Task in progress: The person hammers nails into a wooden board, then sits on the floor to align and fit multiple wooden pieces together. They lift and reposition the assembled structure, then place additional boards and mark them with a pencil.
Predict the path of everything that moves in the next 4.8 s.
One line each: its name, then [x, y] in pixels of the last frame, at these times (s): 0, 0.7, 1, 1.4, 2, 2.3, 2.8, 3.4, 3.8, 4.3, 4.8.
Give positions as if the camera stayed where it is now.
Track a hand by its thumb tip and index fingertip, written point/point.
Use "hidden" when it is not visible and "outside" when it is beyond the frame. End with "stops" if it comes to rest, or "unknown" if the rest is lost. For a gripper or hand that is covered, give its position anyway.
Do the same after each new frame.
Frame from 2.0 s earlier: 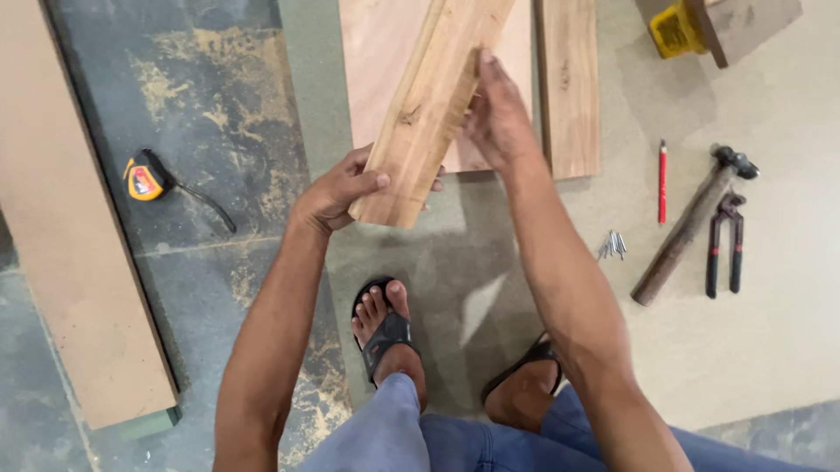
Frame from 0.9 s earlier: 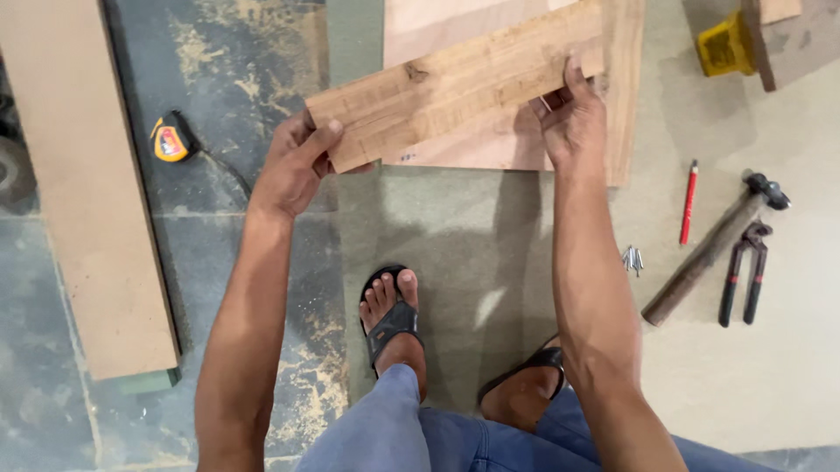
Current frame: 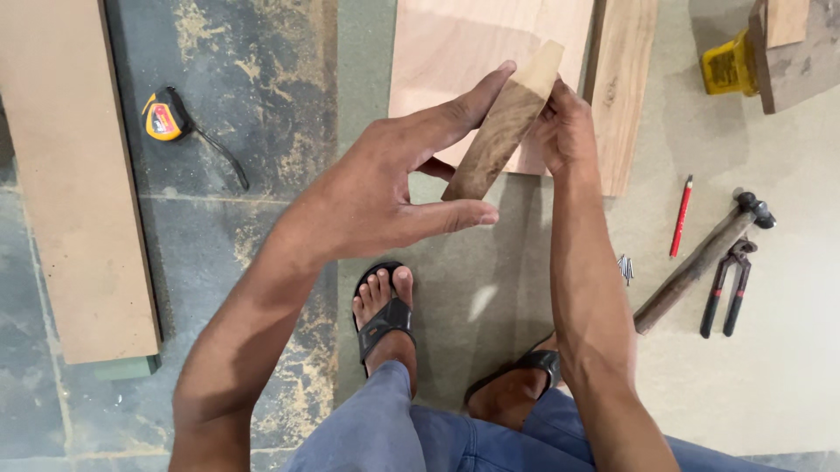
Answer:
wooden plank with a dark knot: [505, 121] [497, 62] [489, 68] [460, 57] hidden hidden hidden hidden hidden hidden hidden
wooden plank with a long dark streak: [621, 92] [621, 92] [621, 92] [621, 92] [621, 92] [633, 31] [598, 110] [557, 118] [566, 84] [488, 78] [477, 83]
left hand: [496, 220]/[500, 68] [338, 86]/[350, 57] [320, 83]/[300, 44] [326, 68]/[333, 68] outside [411, 35]/outside [498, 141]/[509, 144] [483, 172]/[477, 131] [385, 113]/[386, 92] [314, 58]/[309, 33] [305, 48]/[337, 66]
right hand: [559, 77]/[539, 70] [661, 79]/[660, 31] [692, 67]/[680, 12] [620, 60]/[619, 40] [674, 1]/outside [574, 106]/[636, 75] [636, 76]/[591, 52] [576, 82]/[573, 58] [654, 77]/[642, 42] [620, 81]/[630, 50] [621, 71]/[597, 108]

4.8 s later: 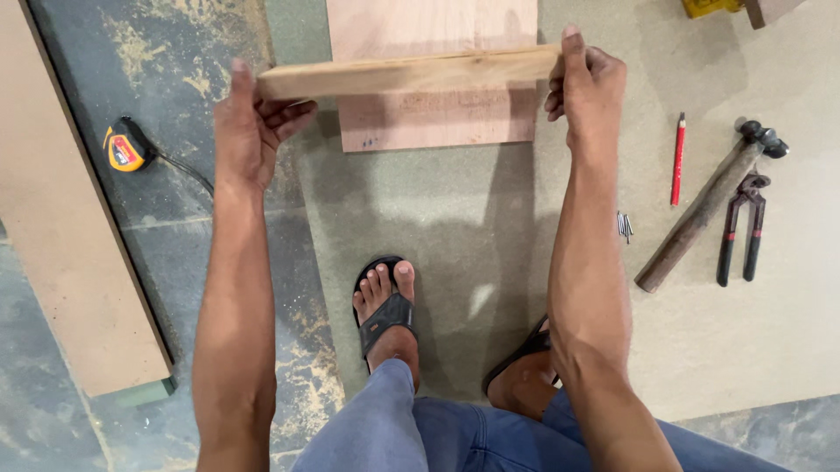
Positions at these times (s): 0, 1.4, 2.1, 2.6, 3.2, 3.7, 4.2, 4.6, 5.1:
wooden plank with a long dark streak: [409, 72] [418, 63] [432, 60] [458, 129] [472, 169] [457, 148] [457, 148] [457, 148] [563, 105]
wide pinkish plywood board: [433, 33] [433, 33] [433, 33] [433, 33] [433, 33] [426, 58] [430, 74] [429, 93] [433, 88]
left hand: [236, 69]/[284, 80] [299, 89]/[296, 67] [290, 95]/[279, 67] [324, 171]/[319, 156] [346, 197]/[342, 177] [346, 117]/[338, 110] [326, 119]/[334, 119] [339, 154]/[328, 136] [361, 170]/[338, 117]
right hand: [572, 28]/[558, 72] [545, 78]/[544, 61] [579, 72]/[585, 37] [582, 134]/[571, 122] [572, 170]/[575, 166] [505, 88]/[534, 58] [521, 87]/[539, 53] [529, 125]/[528, 94] [505, 157]/[518, 133]

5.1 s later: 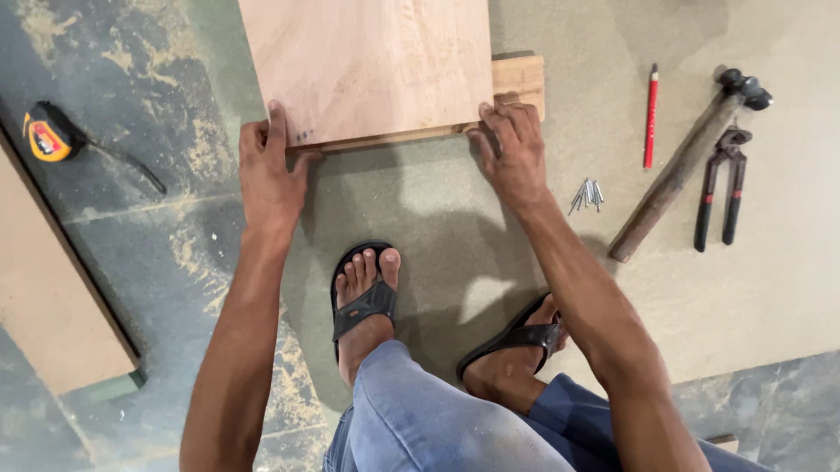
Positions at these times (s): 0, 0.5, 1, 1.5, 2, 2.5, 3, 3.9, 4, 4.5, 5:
wooden plank with a long dark streak: [517, 81] [514, 76] [510, 80] [500, 81] [506, 81] [504, 81] [498, 83] stops
wide pinkish plywood board: [373, 66] [372, 76] [374, 89] [376, 94] [381, 92] [379, 92] [377, 92] [371, 89] [371, 86] [378, 52] [378, 52]
left hand: [311, 160]/[274, 103] [304, 158]/[276, 107] [302, 154]/[274, 106] [278, 122]/[275, 125] [290, 113]/[272, 117] [285, 115]/[268, 107] [308, 160]/[292, 102] [291, 162]/[292, 109] [291, 162]/[291, 109] [314, 131]/[288, 94] outside
right hand: [470, 136]/[481, 109] [469, 133]/[482, 115] [473, 128]/[479, 118] [464, 137]/[474, 100] [470, 128]/[478, 94] [469, 132]/[479, 92] [463, 127]/[472, 98] [470, 135]/[470, 104] [469, 136]/[470, 102] [471, 73]/[482, 38] outside

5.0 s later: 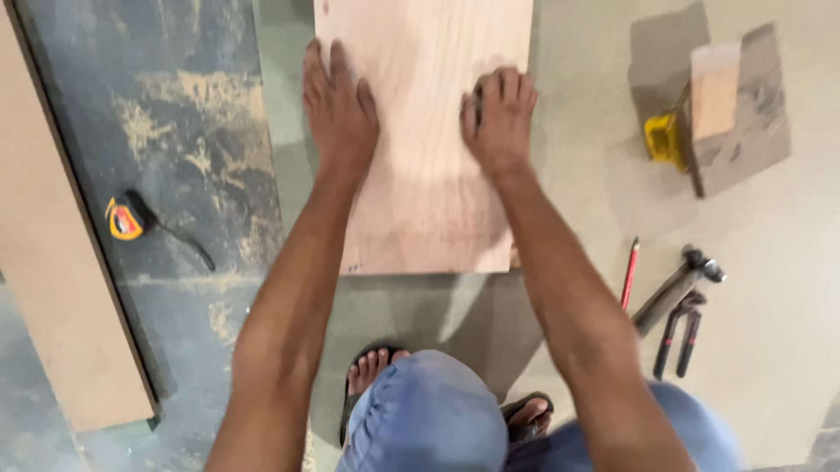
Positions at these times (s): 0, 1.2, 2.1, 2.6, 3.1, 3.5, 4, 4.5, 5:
wooden plank with a long dark streak: [516, 254] [516, 254] [516, 254] [516, 254] [516, 254] [516, 254] [516, 254] [523, 188] [509, 191]
wide pinkish plywood board: [423, 131] [405, 97] [418, 89] [426, 117] [413, 128] [413, 128] [406, 72] [410, 78] [407, 89]
left hand: [363, 81]/[335, 43] [283, 0]/[304, 35] outside/[320, 12] [307, 2]/[315, 32] [379, 105]/[384, 55] [362, 54]/[357, 20] [355, 185]/[332, 145] [340, 177]/[335, 143] [336, 186]/[328, 131]
right hand: [469, 102]/[480, 87] outside outside outside [447, 55]/[460, 3] [451, 24]/outside [483, 197]/[491, 171] [486, 181]/[490, 167] [488, 191]/[498, 143]

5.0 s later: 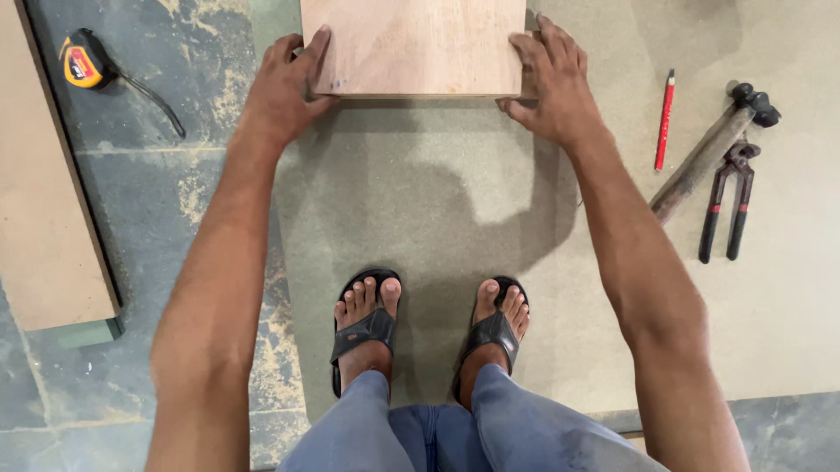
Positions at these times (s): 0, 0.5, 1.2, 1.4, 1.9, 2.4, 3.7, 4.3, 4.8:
wooden plank with a long dark streak: [532, 68] [527, 69] [545, 54] [546, 51] [549, 53] [541, 64] stops
red pencil: [664, 121] [664, 121] [664, 121] [664, 121] [664, 121] [664, 121] [574, 93] [558, 64] [557, 65]
left hand: [334, 106]/[324, 29] [330, 102]/[323, 21] [328, 96]/[321, 43] [330, 93]/[320, 40] [332, 93]/[324, 40] [320, 94]/[319, 42] [503, 100]/[505, 68] stops
right hand: [505, 111]/[515, 42] [505, 108]/[507, 31] [501, 103]/[510, 72] [502, 99]/[508, 77] [507, 95]/[509, 81] [508, 99]/[506, 80] [562, 131]/[571, 103] [540, 115]/[545, 83] [538, 117]/[547, 79]

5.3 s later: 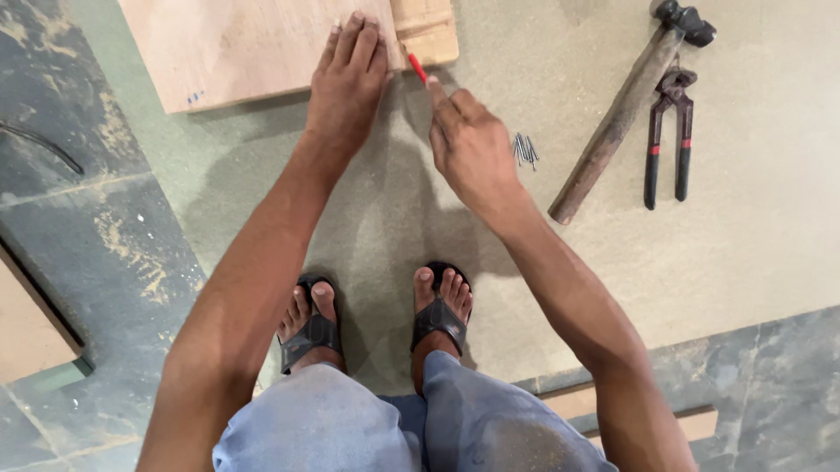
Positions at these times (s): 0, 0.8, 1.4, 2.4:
red pencil: [419, 69] [398, 24] [515, 21] outside
left hand: [384, 69]/[381, 36] [381, 72]/[379, 38] [360, 67]/[375, 31] outside
right hand: [438, 123]/[432, 82] [419, 71]/[409, 46] [514, 58]/[529, 13] outside

